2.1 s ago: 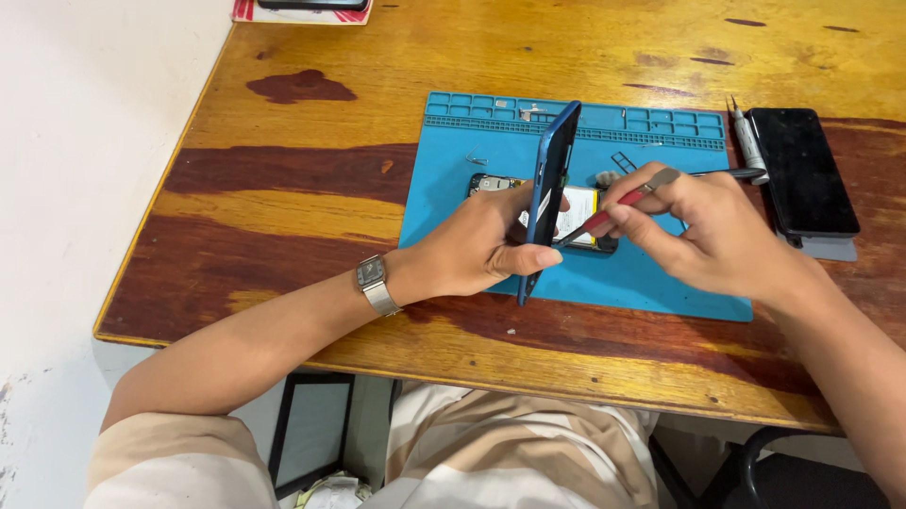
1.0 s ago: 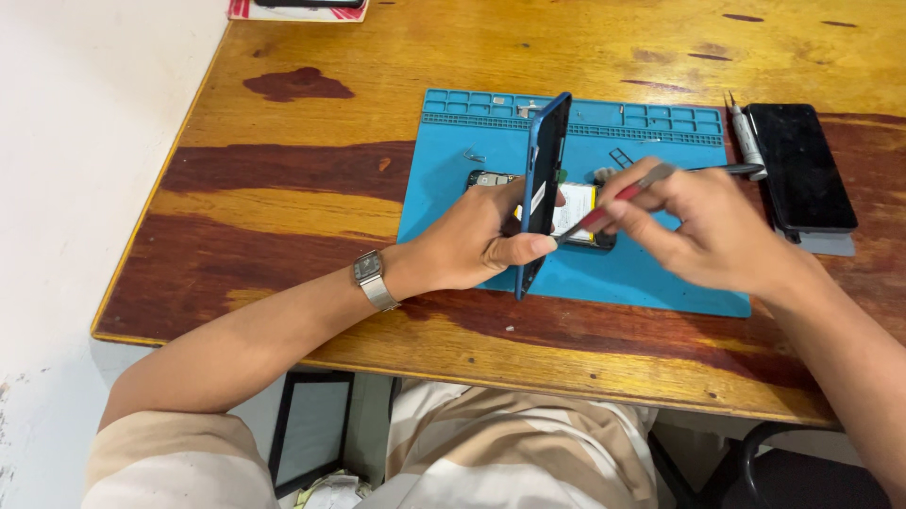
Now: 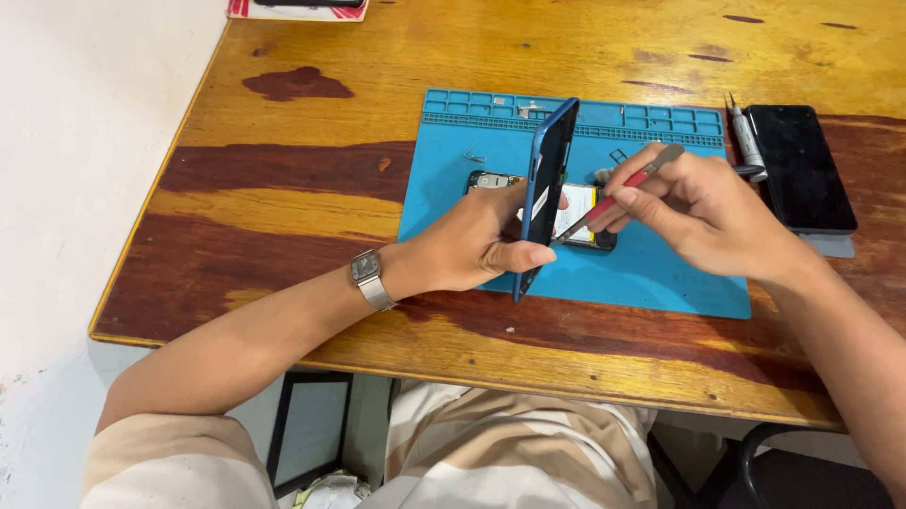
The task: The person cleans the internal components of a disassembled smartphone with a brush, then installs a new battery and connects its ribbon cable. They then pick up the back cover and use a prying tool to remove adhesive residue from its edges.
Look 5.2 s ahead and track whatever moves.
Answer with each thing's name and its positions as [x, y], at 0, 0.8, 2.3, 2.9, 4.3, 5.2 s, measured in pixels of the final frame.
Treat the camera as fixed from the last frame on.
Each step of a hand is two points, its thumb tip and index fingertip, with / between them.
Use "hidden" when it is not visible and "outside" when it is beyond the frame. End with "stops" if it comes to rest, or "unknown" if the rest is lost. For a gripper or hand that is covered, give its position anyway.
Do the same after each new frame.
left hand: [556, 259]/[565, 198] [551, 276]/[565, 203] [549, 278]/[569, 200] [549, 279]/[563, 205] [549, 283]/[563, 206] [552, 286]/[562, 203]
right hand: [626, 197]/[615, 196] [620, 206]/[613, 205] [616, 210]/[606, 207] [616, 208]/[613, 208] [622, 196]/[611, 194] [617, 176]/[606, 185]

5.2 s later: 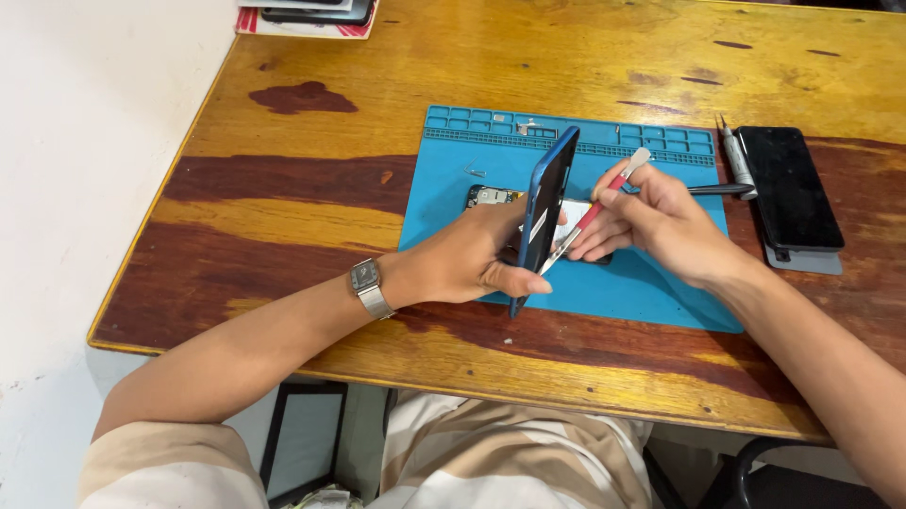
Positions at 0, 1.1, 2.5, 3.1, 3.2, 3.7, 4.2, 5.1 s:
blue phone back cover: [545, 215] [512, 217] [495, 218] [489, 214] [488, 215] [487, 198] [517, 206] [522, 203]
red-handled prying tool: [596, 209] [609, 238] [649, 179] [674, 157] [657, 157] [650, 197] [614, 222] [607, 236]
left hand: [546, 295]/[556, 214] [542, 307]/[553, 197] [534, 309]/[555, 190] [514, 313]/[544, 202] [510, 312]/[546, 196] [508, 277]/[534, 187] [524, 271]/[550, 207] [526, 237]/[559, 211]
right hand: [609, 189]/[599, 198] [576, 251]/[573, 229] [608, 190]/[631, 207] [669, 146]/[648, 150] [649, 158]/[637, 148] [642, 188]/[634, 179] [608, 218]/[619, 234] [597, 234]/[600, 237]

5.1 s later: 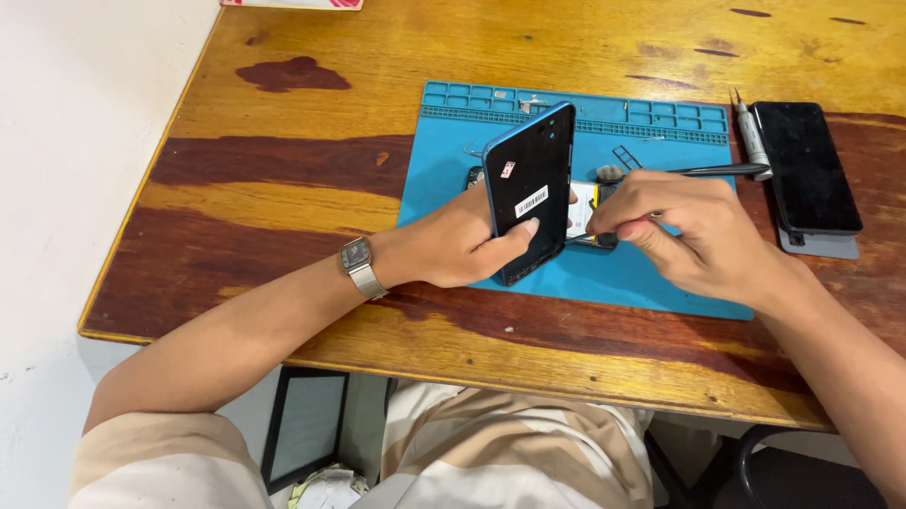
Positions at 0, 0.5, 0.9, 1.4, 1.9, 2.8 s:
red-handled prying tool: [620, 229] [619, 228] [614, 231] [602, 242] [612, 238] [574, 258]
left hand: [533, 229]/[569, 202] [532, 227]/[574, 200] [538, 228]/[560, 211] [543, 243]/[571, 206] [545, 276]/[565, 228] [497, 307]/[563, 204]
right hand: [610, 226]/[612, 229] [615, 231]/[603, 230] [605, 237]/[590, 238] [606, 245]/[585, 240] [607, 243]/[591, 237] [590, 260]/[562, 254]

